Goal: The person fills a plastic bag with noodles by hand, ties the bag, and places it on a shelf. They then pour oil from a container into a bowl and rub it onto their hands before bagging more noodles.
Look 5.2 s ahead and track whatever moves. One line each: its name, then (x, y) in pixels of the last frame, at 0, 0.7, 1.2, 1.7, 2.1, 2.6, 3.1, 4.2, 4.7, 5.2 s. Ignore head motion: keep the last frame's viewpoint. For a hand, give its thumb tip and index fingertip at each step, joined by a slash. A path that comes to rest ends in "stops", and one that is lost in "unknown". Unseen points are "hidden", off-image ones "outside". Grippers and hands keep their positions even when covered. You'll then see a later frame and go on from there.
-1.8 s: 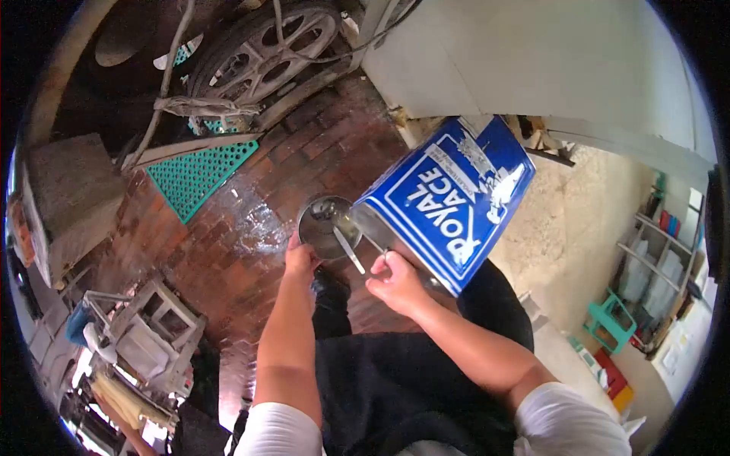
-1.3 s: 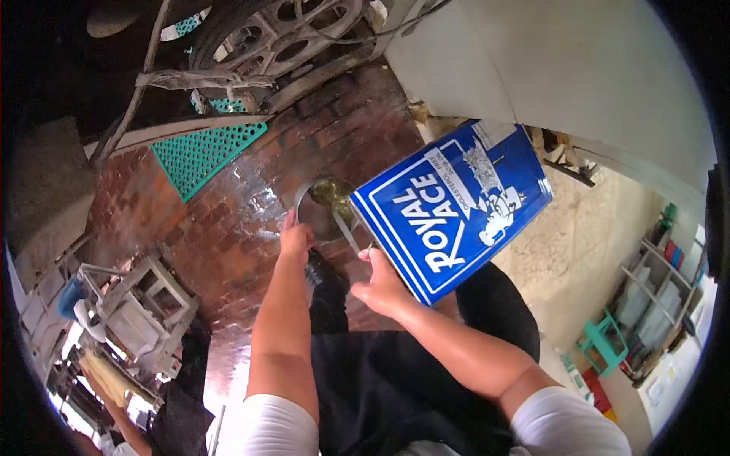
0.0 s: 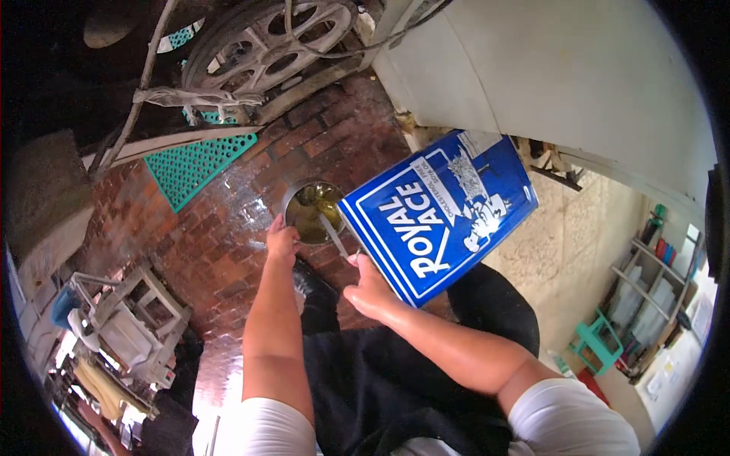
blue Royal Ace oil tin: (436, 214) (438, 209) (443, 208) (468, 217) (526, 218) (522, 195) (565, 434) hidden hidden hidden
small steel bowl with spoon: (315, 212) (313, 211) (316, 207) (322, 205) (376, 217) (322, 301) (140, 358) hidden hidden hidden
left hand: (295, 230)/(288, 209) (293, 225)/(287, 202) (295, 223)/(293, 200) (300, 223)/(300, 202) (340, 236)/(340, 207) (280, 333)/(277, 288) (126, 392)/(118, 363) unknown
right hand: (351, 285)/(352, 258) (348, 284)/(351, 257) (348, 282)/(351, 255) (376, 282)/(373, 258) (526, 255)/(525, 231) (529, 207)/(545, 189) (238, 420)/(245, 385) unknown

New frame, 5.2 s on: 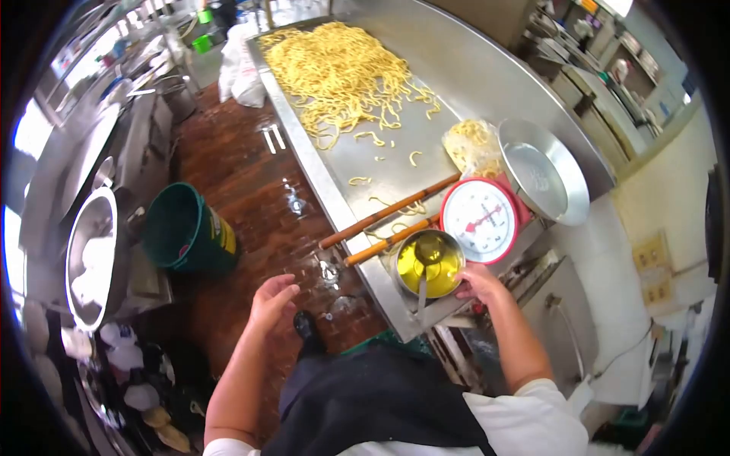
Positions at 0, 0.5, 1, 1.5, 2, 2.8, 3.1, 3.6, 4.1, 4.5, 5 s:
pair of long wooden sticks: (390, 226) (390, 226) (406, 197) (383, 155) (344, 106) (322, 197) stops
white plastic bag: hidden hidden hidden hidden hidden hidden hidden (76, 248) (101, 268) (84, 253) (57, 222)
bunch of white plastic bags: (96, 268) (96, 268) (96, 268) (96, 268) (96, 268) (96, 268) (96, 268) (96, 268) (113, 279) (94, 265) (67, 236)
left hand: (295, 286)/(291, 276) (319, 213)/(321, 206) (387, 209)/(377, 202) (341, 168)/(342, 161) (311, 134)/(308, 130) (318, 159)/(318, 152) (211, 168)/(216, 173) (105, 225)/(108, 227) (122, 276)/(113, 278) (76, 268)/(77, 270) (60, 248)/(58, 238)
right hand: (456, 272)/(450, 267) (456, 250)/(467, 246) (356, 220)/(383, 216) (384, 217)/(413, 226) (393, 187)/(405, 192) (376, 163)/(385, 154) (304, 124)/(309, 117) (159, 171)/(161, 165) (129, 187)/(131, 184) (144, 176)/(147, 174) (96, 193)/(97, 191)

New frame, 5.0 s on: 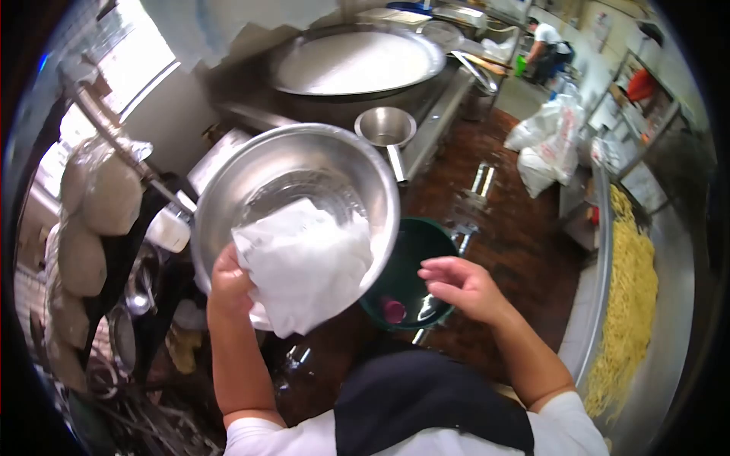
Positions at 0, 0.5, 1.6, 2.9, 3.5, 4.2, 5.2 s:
white plastic bag: (306, 264) (487, 284) (496, 283) (507, 409) outside outside outside
bunch of white plastic bags: (299, 268) (390, 253) (292, 258) (287, 261) stops
left hand: (261, 270)/(267, 232) (368, 283)/(388, 259) (303, 271)/(302, 256) (480, 377)/(490, 362) outside/(454, 429) outside/(460, 433) (447, 426)/(448, 422)
right hand: (434, 286)/(427, 262) (511, 273)/(510, 263) (538, 271)/(530, 261) (519, 390)/(513, 376) (516, 438)/(512, 416) (506, 452)/(506, 423) outside/(473, 444)

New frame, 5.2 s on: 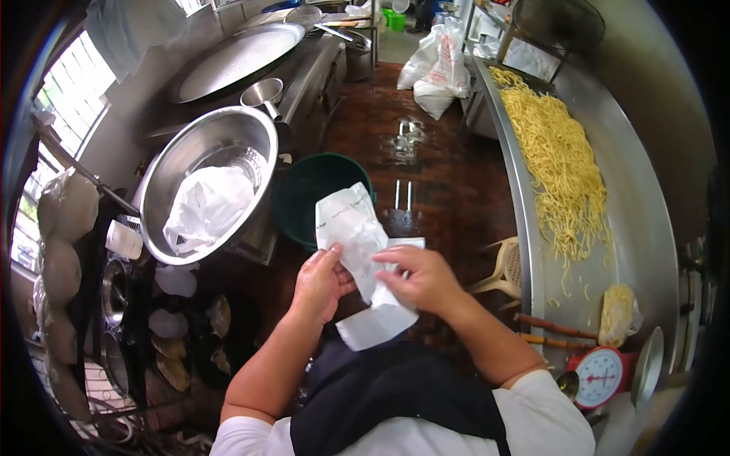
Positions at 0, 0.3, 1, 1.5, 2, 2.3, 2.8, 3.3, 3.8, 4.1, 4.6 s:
white plastic bag: (365, 262) (360, 253) (369, 301) (361, 290) (341, 291) (297, 298) (254, 296) (307, 299) (400, 282) (430, 218) (501, 153)
left hand: (339, 244)/(345, 247) (332, 253)/(343, 251) (359, 288)/(342, 269) (312, 302)/(311, 312) (196, 361)/(204, 372) (189, 365)/(194, 374) (209, 298)/(228, 296) (306, 287)/(318, 291) (406, 233)/(436, 258) (430, 184)/(452, 206) (495, 136)/(502, 145)
right hand: (382, 276)/(378, 256) (364, 296)/(360, 269) (383, 274)/(385, 271) (386, 259)/(390, 259) (342, 272)/(348, 273) (300, 280)/(305, 280) (258, 275)/(263, 277) (330, 286)/(357, 265) (410, 252)/(432, 231) (428, 204)/(438, 194) (528, 144)/(519, 156)

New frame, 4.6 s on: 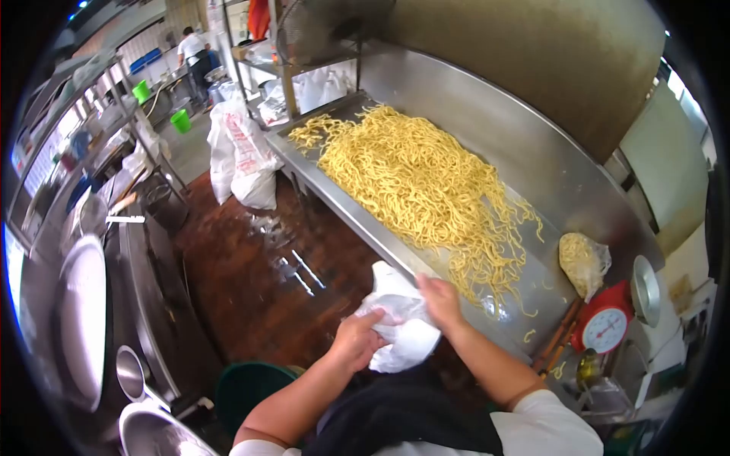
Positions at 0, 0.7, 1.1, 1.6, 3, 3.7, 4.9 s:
white plastic bag: (399, 319) (420, 200) (420, 170) (427, 169) (420, 191) (385, 190) (388, 184)
yellow noodles: (416, 188) (416, 188) (416, 188) (416, 188) (400, 119) (404, 156) (404, 155)
left hand: (379, 309)/(392, 304) (391, 167)/(396, 170) (371, 178)/(376, 182) (390, 172)/(399, 185) (379, 161)/(387, 161) (365, 158)/(369, 160) (373, 149)/(373, 156)
right hand: (420, 274)/(417, 292) (431, 165)/(440, 148) (480, 153)/(483, 140) (468, 115)/(474, 114) (410, 100)/(420, 95) (415, 141)/(421, 134) (405, 148)/(409, 152)

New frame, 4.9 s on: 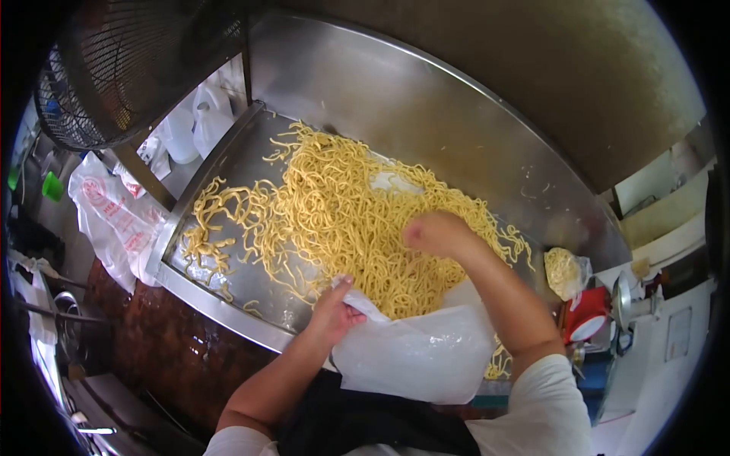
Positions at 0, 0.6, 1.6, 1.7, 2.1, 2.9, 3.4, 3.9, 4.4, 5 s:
white plastic bag: (416, 353) (406, 359) (419, 349) (416, 357) (415, 357) (414, 357) (422, 354) (427, 351) (420, 351) (396, 345)
yellow noodles: (382, 239) (389, 247) (429, 244) (427, 246) (425, 250) (398, 286) (489, 188) (541, 66) (347, 120) (327, 203)
left hand: (352, 276)/(353, 283) (333, 295)/(334, 295) (371, 315)/(365, 311) (381, 308)/(377, 292) (399, 311)/(401, 299) (372, 328)/(375, 316) (371, 333)/(361, 328) (369, 341)/(359, 337) (370, 338)/(362, 334) (309, 273)/(328, 282)
right hand: (413, 272)/(410, 262) (414, 249)/(417, 223) (481, 219)/(486, 189) (465, 227)/(469, 201) (456, 229)/(468, 212) (435, 289)/(425, 274) (514, 169)/(520, 155) (558, 31)/(545, 33) (337, 98)/(336, 92) (320, 188)/(323, 185)

